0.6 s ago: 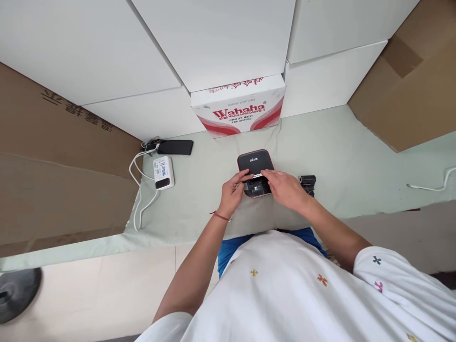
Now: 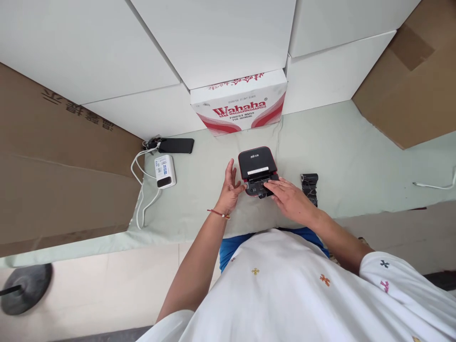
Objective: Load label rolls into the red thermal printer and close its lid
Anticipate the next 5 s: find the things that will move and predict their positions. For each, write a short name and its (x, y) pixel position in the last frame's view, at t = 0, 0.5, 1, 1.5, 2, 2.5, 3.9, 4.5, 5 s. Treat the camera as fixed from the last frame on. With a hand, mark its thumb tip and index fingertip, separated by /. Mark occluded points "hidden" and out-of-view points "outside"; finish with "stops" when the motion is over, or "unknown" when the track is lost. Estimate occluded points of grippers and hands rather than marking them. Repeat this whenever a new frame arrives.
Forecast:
black label roll with white core: hidden (254, 170) (251, 176) (287, 197) (280, 197) stops
black label roll with white core: (309, 181) (309, 181) (309, 181) (309, 181) (306, 187) (265, 170) (258, 171) hidden hidden
left hand: (246, 182)/(230, 159) (238, 186)/(237, 177) (238, 191)/(243, 184) (238, 191)/(243, 185) (238, 191)/(243, 184) (238, 191)/(243, 184) (232, 153)/(227, 140) (251, 185)/(258, 172) (255, 185)/(260, 174)
right hand: (273, 195)/(259, 187) (256, 168)/(254, 166) (264, 177)/(261, 168) (291, 190)/(285, 184) (307, 189)/(300, 186) (266, 172)/(259, 167) (271, 207)/(260, 207) (270, 208)/(261, 208) (276, 182)/(266, 171)

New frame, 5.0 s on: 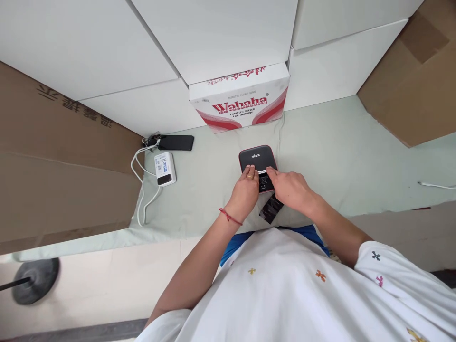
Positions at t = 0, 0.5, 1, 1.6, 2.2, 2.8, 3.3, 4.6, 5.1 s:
black label roll with white core: (273, 205) (273, 205) (273, 205) (273, 205) (273, 205) (282, 194) (265, 173) (258, 171) (258, 171)
black label roll with white core: hidden hidden hidden (255, 171) (273, 170) (304, 189) stops
left hand: (255, 184)/(261, 173) (243, 180)/(243, 164) (248, 181)/(234, 158) (232, 181)/(230, 172) (231, 185)/(232, 175) (231, 185)/(232, 176) (231, 185)/(232, 176) (225, 148)/(224, 135) (250, 182)/(256, 174)
right hand: (277, 182)/(266, 170) (274, 203)/(256, 190) (273, 205)/(257, 191) (253, 173)/(254, 165) (275, 172)/(270, 165) (286, 192)/(284, 187) (272, 173)/(261, 167) (274, 203)/(261, 204) (277, 174)/(262, 164)

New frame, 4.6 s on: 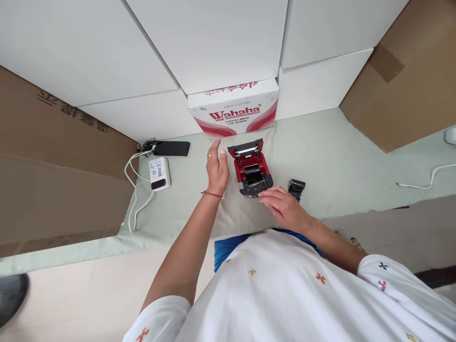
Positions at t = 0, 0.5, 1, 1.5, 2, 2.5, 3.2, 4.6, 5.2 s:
black label roll with white core: (252, 173) (252, 173) (252, 173) (252, 173) (252, 173) (265, 180) (280, 189) (274, 201) (274, 201)
black label roll with white core: (296, 187) (296, 187) (296, 187) (296, 187) (296, 187) (296, 187) (296, 187) (253, 174) (252, 172)
left hand: (221, 151)/(220, 140) (245, 184)/(251, 177) (242, 186)/(251, 178) (244, 181)/(228, 159) (245, 183)/(233, 161) (242, 184)/(240, 171) (242, 184)/(240, 171) (243, 184)/(237, 172) (235, 174)/(227, 160)
right hand: (268, 202)/(256, 204) (270, 176)/(256, 167) (268, 178)/(258, 175) (265, 205)/(251, 203) (260, 184)/(250, 186) unknown

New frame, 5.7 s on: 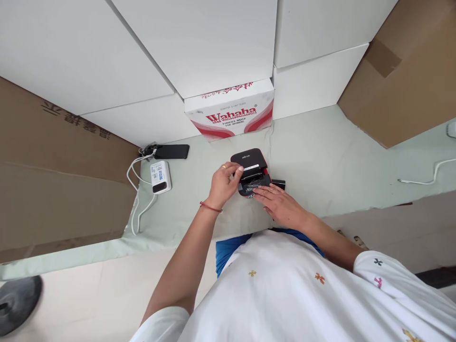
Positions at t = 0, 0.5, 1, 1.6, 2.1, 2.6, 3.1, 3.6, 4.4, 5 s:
black label roll with white core: (279, 185) (279, 185) (279, 185) (279, 185) (279, 185) (279, 185) (279, 185) (279, 185) (252, 171) (250, 173)
black label roll with white core: (250, 173) (250, 173) (250, 173) (250, 173) (250, 173) (250, 174) (290, 175) (300, 194) (308, 183) (308, 183)
left hand: (240, 168)/(244, 171) (242, 185)/(251, 180) (238, 186)/(242, 174) (242, 184)/(232, 165) (241, 184)/(232, 167) (235, 191)/(234, 183) (232, 191)/(234, 182) (235, 190)/(235, 181) (231, 192)/(234, 184) (225, 188)/(226, 180)
right hand: (265, 205)/(251, 198) (271, 180)/(257, 169) (266, 193)/(247, 185) (267, 201)/(248, 198) (262, 185)/(248, 183) (242, 175)/(244, 166) (289, 180)/(288, 174) (291, 181)/(288, 174) (255, 173)/(248, 167) (255, 193)/(247, 193)

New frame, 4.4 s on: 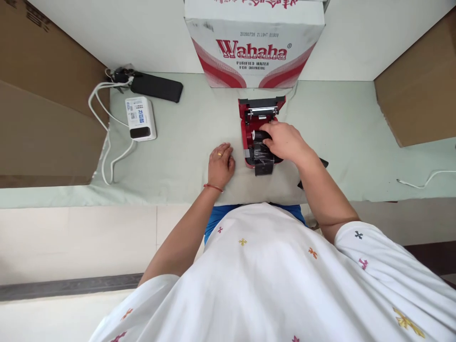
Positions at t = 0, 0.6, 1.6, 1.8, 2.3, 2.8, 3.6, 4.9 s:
left hand: (230, 158)/(234, 149) (224, 152)/(226, 142) (239, 153)/(257, 147) (240, 152)/(256, 148) (238, 155)/(254, 147) (246, 157)/(236, 134) (245, 155)/(231, 119) (221, 143)/(218, 131)
right hand: (267, 141)/(258, 132) (264, 164)/(253, 163) (284, 156)/(266, 144) (283, 154)/(270, 150) (281, 155)/(268, 145) (275, 173)/(259, 162) (268, 169)/(254, 159) (261, 137)/(255, 134)

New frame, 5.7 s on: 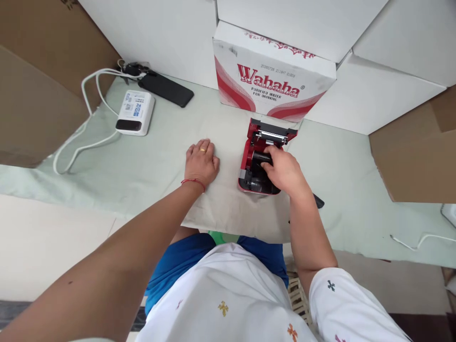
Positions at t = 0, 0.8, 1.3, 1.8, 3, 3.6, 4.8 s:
red thermal printer with black lid: (264, 158) (264, 158) (264, 158) (264, 158) (261, 159) (262, 166) (258, 168)
black label roll with white core: (262, 160) (276, 216) stops
black label roll with white core: (317, 201) (313, 202) (323, 220) (262, 161) (259, 166) hidden hidden
left hand: (218, 159)/(219, 145) (215, 156)/(216, 145) (215, 156)/(216, 145) (215, 156)/(216, 145) (212, 156)/(214, 143) (239, 177)/(259, 167) (245, 173)/(242, 133)
right hand: (266, 164)/(261, 155) (312, 201)/(312, 193) (321, 223)/(314, 213) (266, 165)/(258, 153) (276, 148)/(275, 127) (283, 180)/(271, 168) (269, 208)/(255, 190)

